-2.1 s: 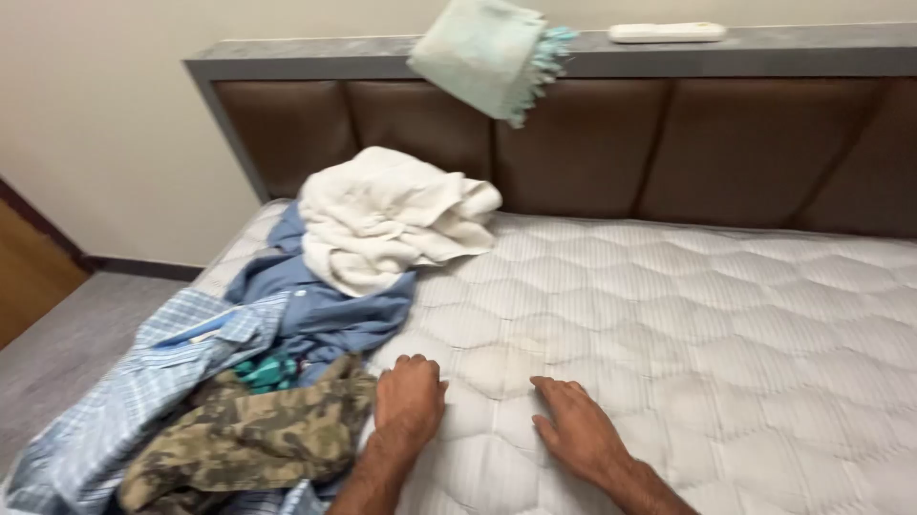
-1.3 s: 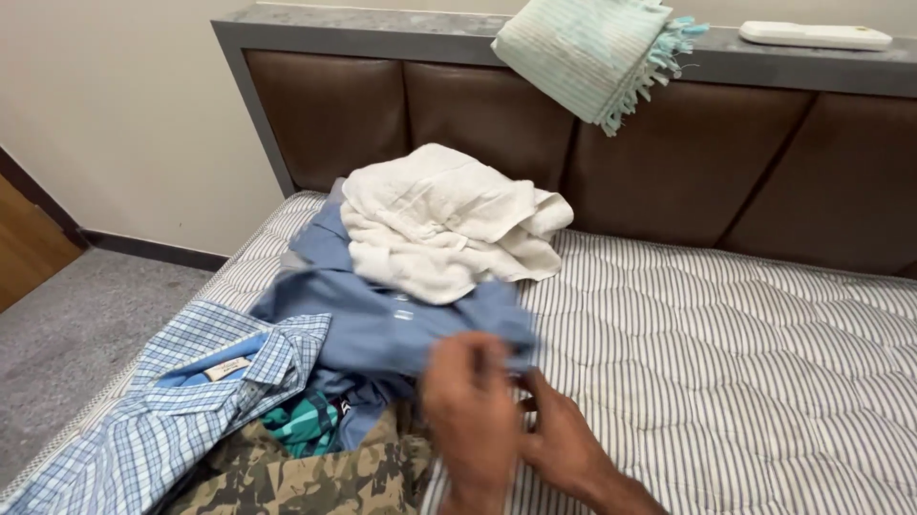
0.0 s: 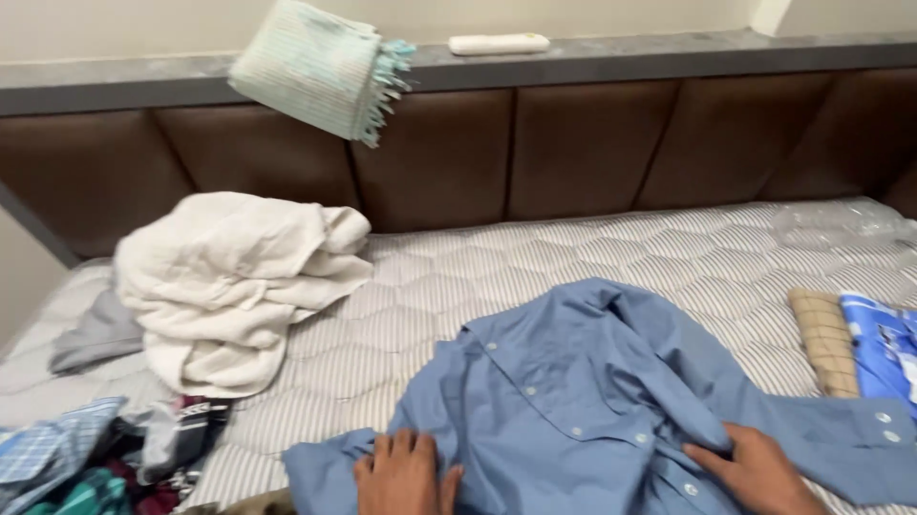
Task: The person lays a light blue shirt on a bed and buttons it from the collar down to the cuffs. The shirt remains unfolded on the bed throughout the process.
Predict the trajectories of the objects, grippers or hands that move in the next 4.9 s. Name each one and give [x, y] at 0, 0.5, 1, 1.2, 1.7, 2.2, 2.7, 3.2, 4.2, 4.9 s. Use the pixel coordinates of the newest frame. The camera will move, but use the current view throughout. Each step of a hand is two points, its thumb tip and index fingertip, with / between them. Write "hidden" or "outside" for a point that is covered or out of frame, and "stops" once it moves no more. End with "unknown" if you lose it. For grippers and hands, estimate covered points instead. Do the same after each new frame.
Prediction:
light blue button-up shirt: [580, 408] [633, 451] [681, 454] [692, 469] [713, 501] [685, 505] [697, 507] [676, 491] [681, 508] [681, 506]
left hand: [457, 479]/[433, 444] [504, 503]/[505, 501] [542, 456]/[525, 434] [555, 493]/[544, 469] [569, 514]/[559, 500] outside/[546, 508] outside/[553, 514] [562, 507]/[549, 494] [559, 505]/[553, 498] [583, 505]/[580, 493]
right hand: [686, 445]/[701, 438] [834, 409]/[834, 416] [603, 451]/[594, 405] [594, 467]/[580, 450] outside/[591, 503] outside/[562, 497] outside/[585, 498] [573, 507]/[579, 485] outside/[582, 504] outside/[585, 513]

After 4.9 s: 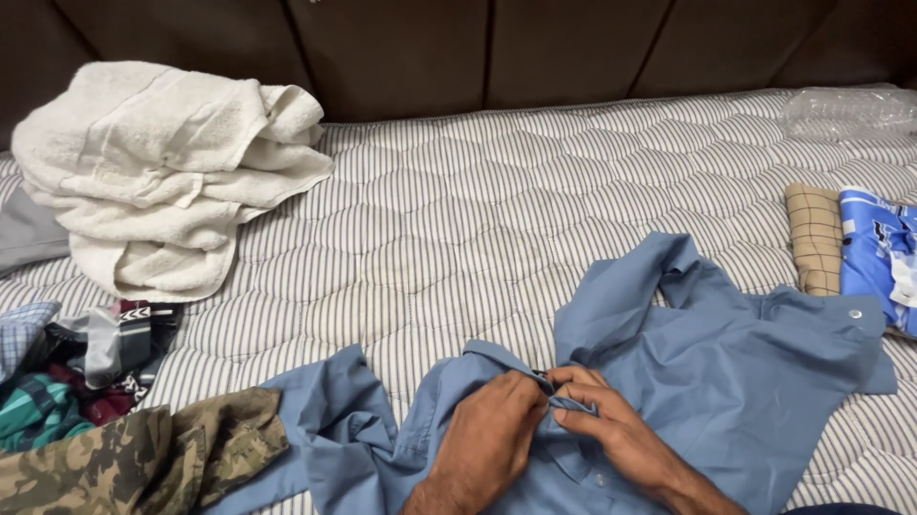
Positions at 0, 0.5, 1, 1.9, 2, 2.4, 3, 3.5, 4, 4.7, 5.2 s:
light blue button-up shirt: [638, 408] [646, 385] [606, 386] [605, 395] [608, 390] [610, 379] [602, 384] [609, 402] [606, 403] [600, 391] [597, 402]
left hand: [539, 410]/[537, 399] [547, 394]/[532, 378] [506, 368]/[494, 373] [533, 381]/[523, 390] [531, 374]/[520, 378] [528, 385]/[515, 367] [520, 375]/[515, 381] [532, 384]/[519, 389] [531, 386]/[525, 396] [517, 382]/[512, 386] [512, 376]/[505, 376]
right hand: [558, 417]/[543, 415] [570, 392]/[574, 370] [563, 405]/[577, 386] [551, 386]/[547, 387] [550, 384]/[546, 384] [543, 389]/[542, 390] [536, 384]/[538, 384] [548, 391]/[543, 387] [551, 390]/[545, 393] [539, 394]/[541, 385] [547, 404]/[545, 380]

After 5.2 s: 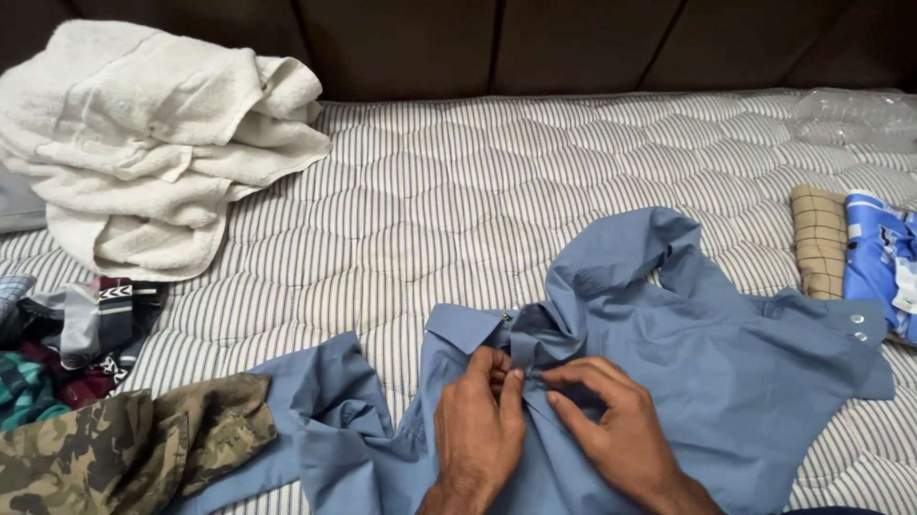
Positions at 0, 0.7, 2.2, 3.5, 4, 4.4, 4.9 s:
light blue button-up shirt: [602, 401] [609, 355] [612, 355] [604, 366] stops
left hand: [515, 372]/[508, 371] [548, 396]/[532, 358] [555, 354]/[542, 335] [562, 388]/[543, 396] [561, 384]/[547, 391] [554, 383]/[544, 392] [551, 389]/[544, 391]
right hand: [551, 401]/[549, 377] [558, 378]/[569, 370] [579, 357]/[575, 351] [573, 387]/[572, 382] [579, 390]/[574, 381] [570, 394]/[567, 390] [569, 394]/[568, 390]

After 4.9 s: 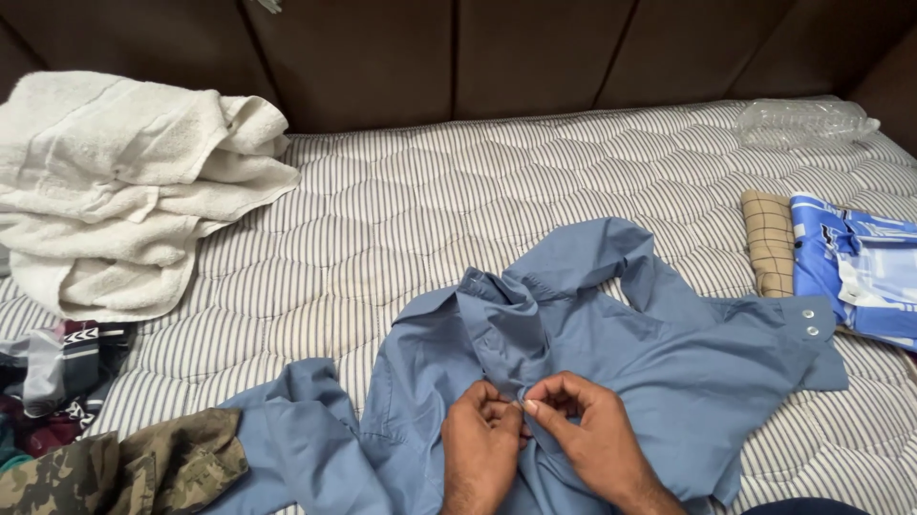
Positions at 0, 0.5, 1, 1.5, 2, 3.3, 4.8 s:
light blue button-up shirt: [559, 379] [554, 372] [555, 366] [556, 364] [557, 365] [534, 370] [535, 379]
left hand: [515, 401]/[509, 404] [519, 396]/[517, 405] [521, 396]/[510, 399] [500, 391]/[493, 398] [489, 389]/[481, 379] [505, 383]/[492, 381] [525, 418]/[509, 427]
right hand: [533, 405]/[532, 401] [533, 397]/[532, 397] [532, 393]/[540, 397] [519, 405]/[525, 398] [524, 404]/[518, 383] [549, 391]/[544, 366] [537, 428]/[532, 417]

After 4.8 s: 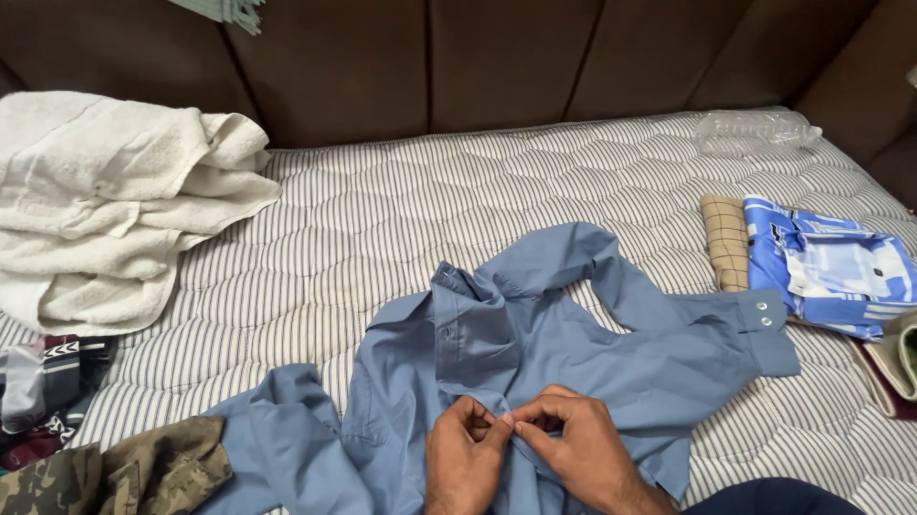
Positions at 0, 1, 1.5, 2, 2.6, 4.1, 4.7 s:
light blue button-up shirt: [516, 379] [518, 370] [499, 277] [492, 289] [494, 301] [486, 314] [488, 312]
left hand: [507, 417]/[492, 428] [490, 390]/[481, 399] [437, 179]/[422, 169] [442, 312]/[427, 319] [491, 387]/[487, 341] [494, 366]/[484, 363] [481, 353]/[477, 354]
right hand: [519, 426]/[514, 416] [522, 417]/[525, 393] [525, 345]/[527, 287] [612, 273]/[604, 282] [524, 337]/[539, 290] [511, 375]/[513, 374] [509, 364]/[508, 368]

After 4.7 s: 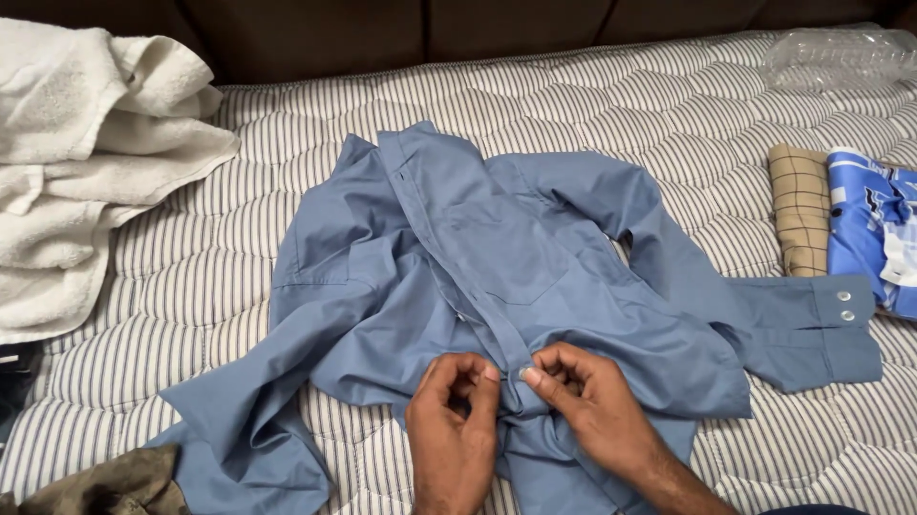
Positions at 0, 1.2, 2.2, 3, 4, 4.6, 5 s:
light blue button-up shirt: [502, 315] [501, 322] [501, 323] [503, 316] [508, 318] [513, 336] [518, 332]
left hand: [494, 373]/[489, 371] [511, 389]/[500, 392] [497, 378]/[503, 388] [502, 384]/[500, 376] [511, 390]/[509, 359] [526, 399]/[515, 391] [525, 396]/[523, 391]
right hand: [528, 379]/[526, 381] [531, 388]/[530, 388] [524, 391]/[519, 380] [514, 416]/[522, 405] [548, 378]/[552, 355] [550, 414]/[545, 394] [555, 413]/[540, 399]

